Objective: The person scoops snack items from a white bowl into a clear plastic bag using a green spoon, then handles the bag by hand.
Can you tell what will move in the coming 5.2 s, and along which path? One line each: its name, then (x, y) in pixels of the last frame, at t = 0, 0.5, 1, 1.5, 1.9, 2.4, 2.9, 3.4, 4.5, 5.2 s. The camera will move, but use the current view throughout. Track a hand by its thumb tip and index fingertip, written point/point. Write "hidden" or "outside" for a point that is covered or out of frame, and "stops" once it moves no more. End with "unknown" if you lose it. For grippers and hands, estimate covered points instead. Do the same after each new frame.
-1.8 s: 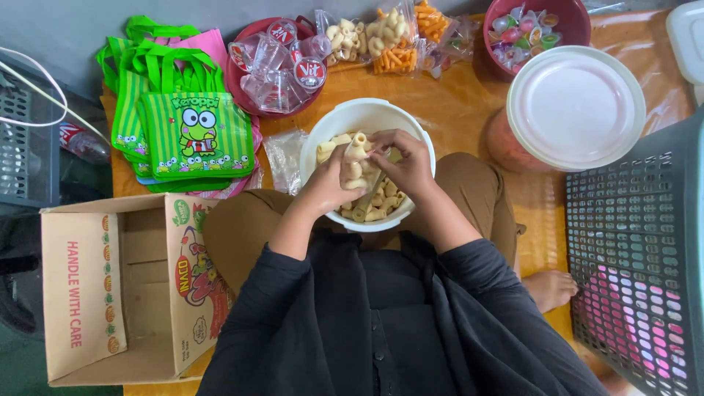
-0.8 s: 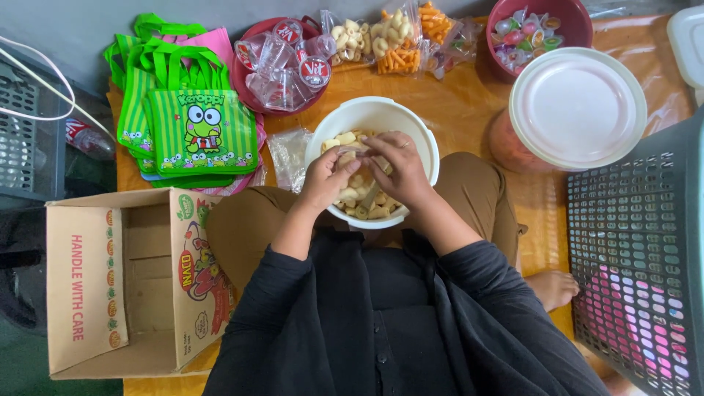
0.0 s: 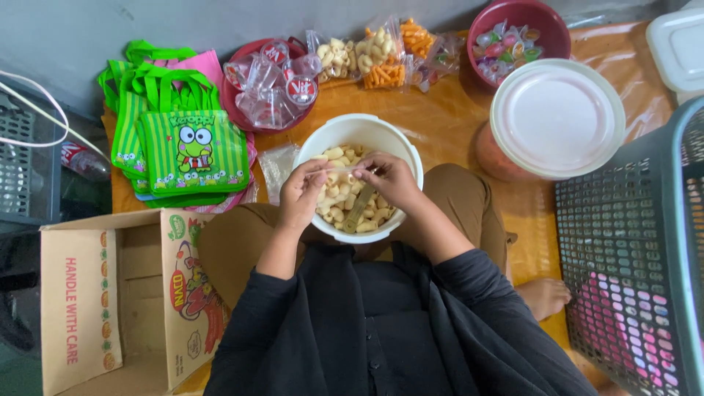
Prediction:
clear plastic snack bag: (340, 187) (341, 184) (338, 179) (336, 174) (331, 172) (326, 167) (315, 179) (340, 94) (344, 6) (344, 6)
left hand: (325, 175)/(327, 162) (328, 169)/(332, 167) (324, 167)/(326, 164) (331, 167)/(333, 163) (328, 164)/(331, 163) (319, 160)/(325, 162) (294, 167)/(298, 167) (244, 167)/(242, 152) (299, 194)/(299, 185) (292, 184)/(292, 189)
right hand: (355, 176)/(358, 171) (351, 172)/(353, 169) (353, 170)/(355, 165) (339, 162)/(342, 162) (336, 161)/(340, 160) (346, 158)/(351, 157) (367, 166)/(375, 184) (372, 78)/(370, 85) (376, 161)/(378, 158) (376, 163)/(378, 161)

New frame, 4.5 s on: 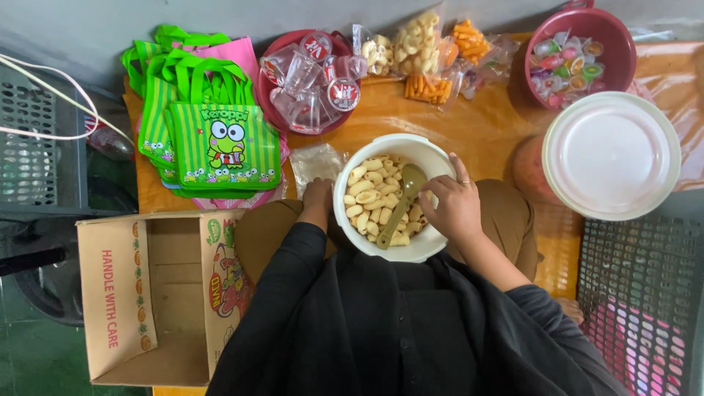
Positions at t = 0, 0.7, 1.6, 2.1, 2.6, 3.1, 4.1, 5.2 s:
clear plastic snack bag: hidden hidden (324, 196) (363, 229) (364, 207) (359, 244) (288, 222) (347, 200)
green spoon: (400, 206) (400, 206) (400, 206) (400, 206) (400, 206) (400, 206) (418, 189) (443, 197)
left hand: (329, 197)/(329, 186) (324, 190)/(323, 194) (310, 201)/(315, 202) (347, 220)/(342, 208) (340, 221)/(332, 199) (371, 286)/(384, 202) (312, 232)/(280, 179) (370, 205)/(339, 172)
right hand: (422, 192)/(425, 190) (421, 194)/(424, 192) (352, 215)/(357, 181) (373, 230)/(381, 229) (397, 200)/(414, 170) (374, 264)/(367, 263) (404, 212)/(398, 200) (485, 177)/(470, 175)

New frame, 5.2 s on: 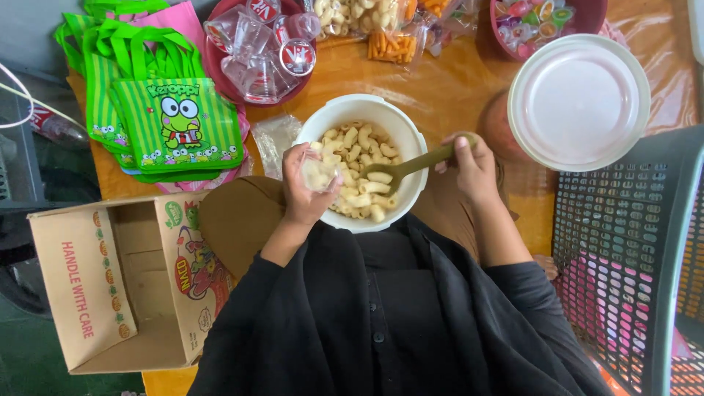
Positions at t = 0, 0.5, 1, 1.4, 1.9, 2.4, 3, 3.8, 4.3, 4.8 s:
clear plastic snack bag: (319, 173) (327, 172) stops
green spoon: (418, 164) (434, 151) (406, 172) (402, 156) (399, 163) (426, 158) (413, 153) (430, 151) (421, 150) (409, 159)
left hand: (343, 177)/(307, 143) (349, 180)/(318, 143) (359, 182)/(326, 143) (353, 182)/(322, 144) stops
right hand: (463, 139)/(448, 139) (497, 136)/(485, 134) (462, 214)/(453, 195) (430, 153)/(425, 152) (419, 156)/(414, 157) (483, 139)/(469, 139) (477, 185)/(460, 169) (495, 148)/(484, 144) (481, 180)/(463, 164) (447, 141)/(434, 142)

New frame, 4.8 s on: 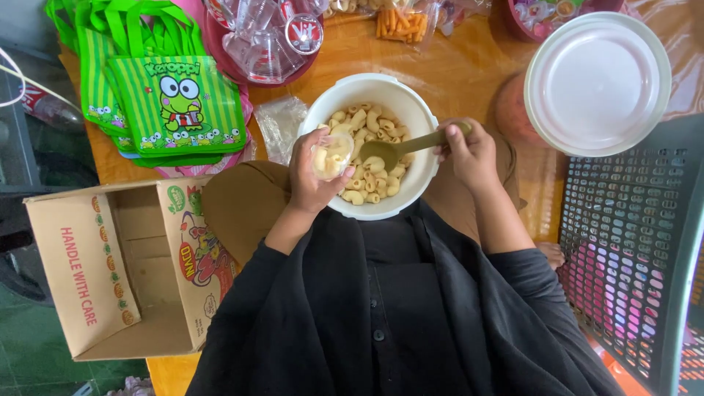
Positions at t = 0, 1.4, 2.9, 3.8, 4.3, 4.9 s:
green spoon: (415, 144) (384, 133) (446, 132) (418, 143) (445, 127) (416, 140)
left hand: (354, 169)/(324, 131) (354, 174)/(314, 128) (367, 180)/(331, 132) (358, 174)/(324, 133) (364, 177)/(325, 136) (344, 155)/(330, 132)
right hand: (454, 125)/(441, 126) (384, 145)/(383, 136) (534, 131)/(505, 128) (465, 122)/(451, 127) (536, 126)/(506, 124) (450, 131)/(440, 130)

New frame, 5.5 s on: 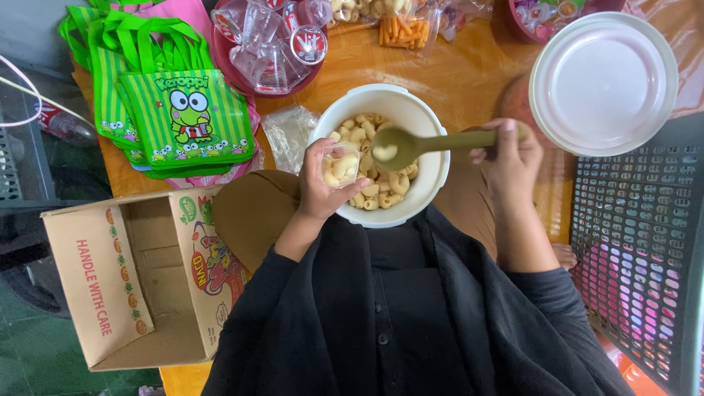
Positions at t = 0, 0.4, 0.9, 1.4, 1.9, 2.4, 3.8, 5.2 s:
clear plastic snack bag: (341, 166) (339, 161) (336, 162) (338, 165) (341, 165) (337, 158) (342, 160) (374, 198)
green spoon: (442, 143) (420, 155) (424, 144) (410, 150) (441, 137) (431, 142) (416, 154) hidden
left hand: (371, 181)/(332, 139) (367, 177)/(331, 141) (354, 170)/(324, 142) (366, 180)/(324, 140) (367, 179)/(325, 138) (357, 167)/(332, 141) (362, 170)/(329, 132) (383, 224)/(339, 136)
right hand: (515, 122)/(494, 125) (484, 202)/(462, 179) (458, 132)/(444, 136) (451, 130)/(436, 134) (515, 158)/(492, 147) (478, 156)/(462, 149) (478, 198)/(453, 180) (384, 176)/(381, 144)

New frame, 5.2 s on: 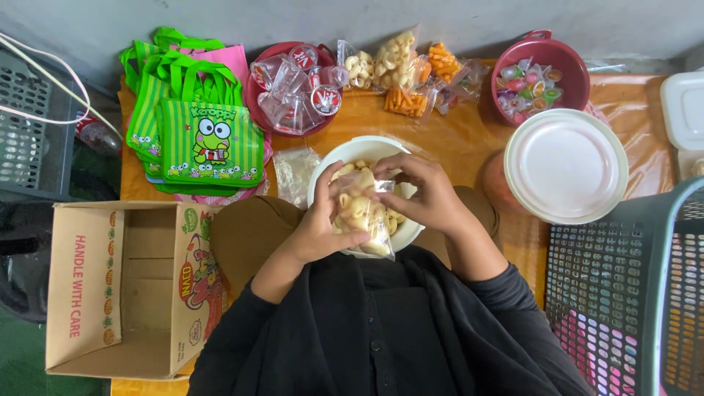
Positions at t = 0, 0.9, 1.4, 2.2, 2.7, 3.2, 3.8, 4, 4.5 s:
clear plastic snack bag: (364, 217) (364, 215) (352, 217) (342, 223) (339, 220) (336, 217) (334, 218) (335, 219) (340, 220)
left hand: (369, 242)/(341, 163) (371, 250)/(367, 204) (355, 215)/(355, 195) (359, 223)/(355, 212) (349, 218)/(345, 197) (348, 215)/(345, 197) (338, 208)/(338, 198) (337, 208)/(337, 197) (349, 209)/(347, 200)
right hand: (375, 198)/(375, 170) (376, 197)/(377, 184) (363, 203)/(353, 187) (370, 219)/(366, 207) (363, 193)/(362, 200) (347, 216)/(347, 202) (350, 209)/(352, 188) (355, 210)/(358, 204) (359, 207)/(358, 203)

